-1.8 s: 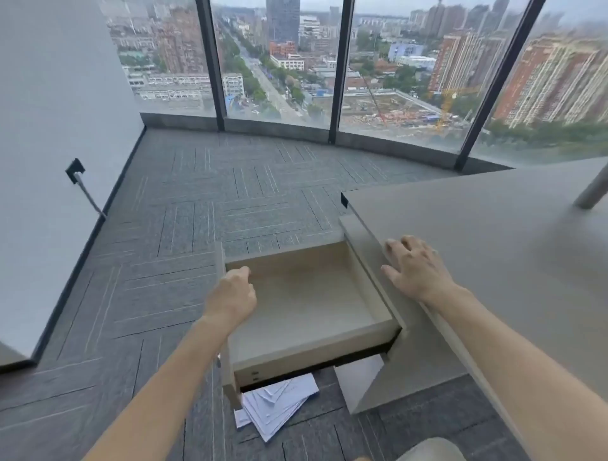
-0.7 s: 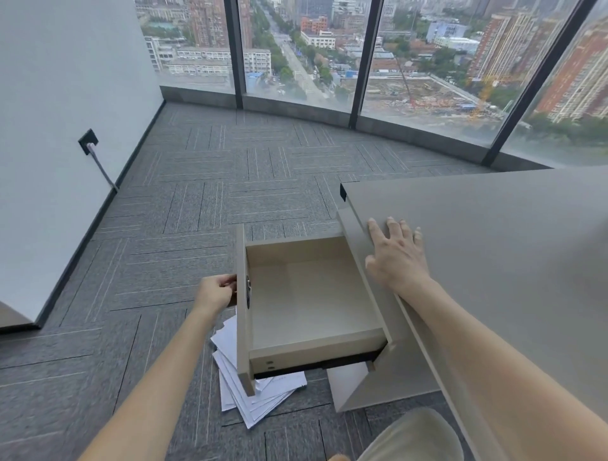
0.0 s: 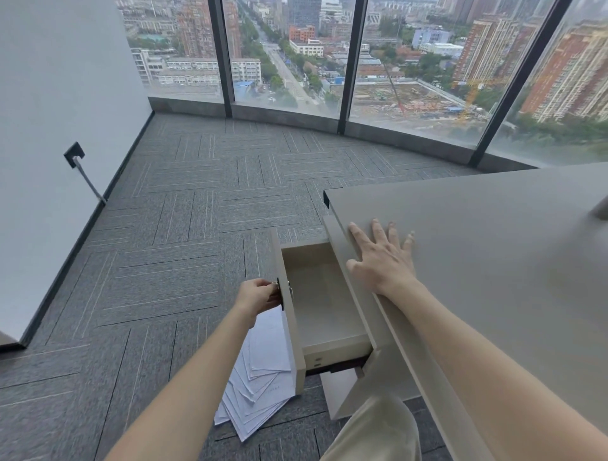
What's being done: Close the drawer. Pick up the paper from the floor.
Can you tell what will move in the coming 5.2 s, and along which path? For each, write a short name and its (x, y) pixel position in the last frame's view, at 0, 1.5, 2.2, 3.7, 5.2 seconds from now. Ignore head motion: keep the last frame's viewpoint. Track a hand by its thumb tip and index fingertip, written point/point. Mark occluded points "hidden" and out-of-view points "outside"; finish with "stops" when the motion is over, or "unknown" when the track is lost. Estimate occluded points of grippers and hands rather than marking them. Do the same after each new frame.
beige wooden drawer: (316, 304) (347, 302) (348, 300) (351, 287) (351, 287)
left hand: (277, 287)/(278, 291) (336, 274)/(333, 278) (332, 279)/(332, 280) (297, 297)/(298, 305) (190, 354)/(189, 354)
right hand: (352, 261)/(352, 222) (352, 247)/(352, 220) (352, 249)/(353, 221) (349, 252)/(355, 228) (241, 348)/(255, 334)

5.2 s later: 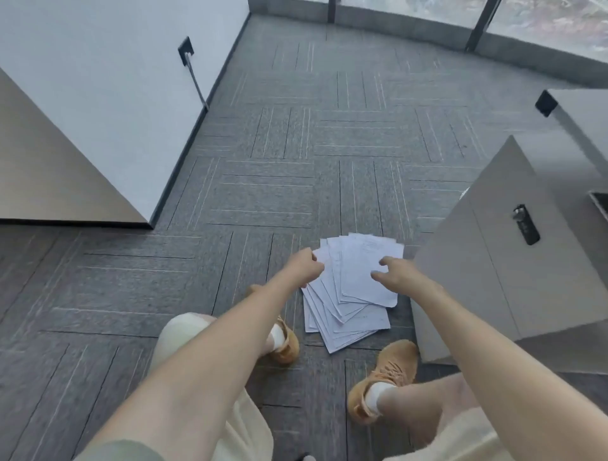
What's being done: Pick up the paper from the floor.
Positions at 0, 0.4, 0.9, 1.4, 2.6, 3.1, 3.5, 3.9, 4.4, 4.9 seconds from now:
stack of white printed papers: (351, 288) (351, 288) (351, 288) (349, 283) (343, 282) (343, 280) (348, 283) (345, 278) (355, 214) (475, 54)
left hand: (319, 265)/(316, 264) (319, 257)/(317, 257) (316, 272)/(311, 279) (307, 289)/(303, 288) (329, 278)/(325, 277) (327, 277)/(322, 272) (335, 281)/(331, 281) (332, 274)/(329, 273) (337, 203)/(340, 203) (429, 34)/(421, 31)
right hand: (372, 272)/(383, 261) (373, 264)/(379, 262) (371, 272)/(379, 270) (372, 283)/(386, 271) (354, 289)/(365, 274) (365, 284)/(379, 275) (366, 284)/(372, 281) (363, 279)/(364, 277) (376, 219)/(375, 219) (554, 63)/(557, 44)

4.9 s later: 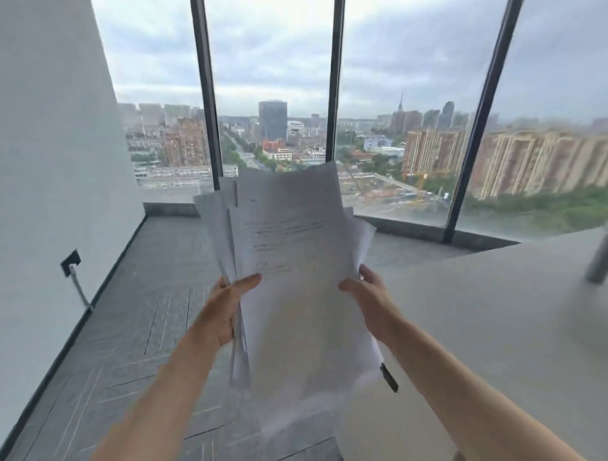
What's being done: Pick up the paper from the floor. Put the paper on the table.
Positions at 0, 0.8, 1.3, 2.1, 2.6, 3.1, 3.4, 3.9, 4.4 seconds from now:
left hand: (264, 282)/(262, 274) outside unknown

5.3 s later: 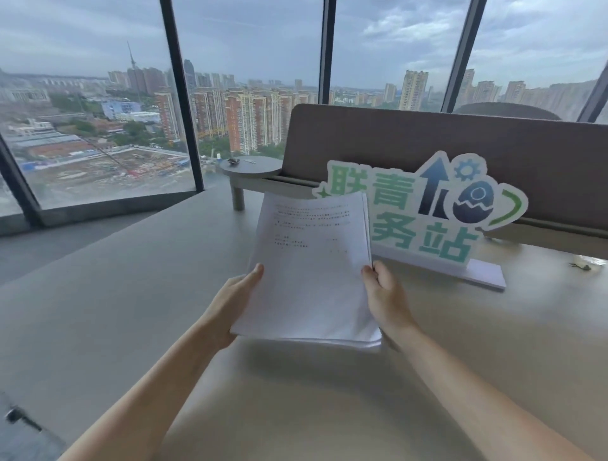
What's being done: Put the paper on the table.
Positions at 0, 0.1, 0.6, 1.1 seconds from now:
stack of white printed papers: (311, 270) (279, 266) (195, 250) (180, 239)
left hand: (263, 266)/(277, 281) (233, 262)/(243, 276) (154, 242)/(155, 247) (140, 232)/(145, 241)
right hand: (365, 269)/(364, 286) (326, 264)/(332, 280) (235, 242)/(228, 243) (219, 236)/(213, 237)

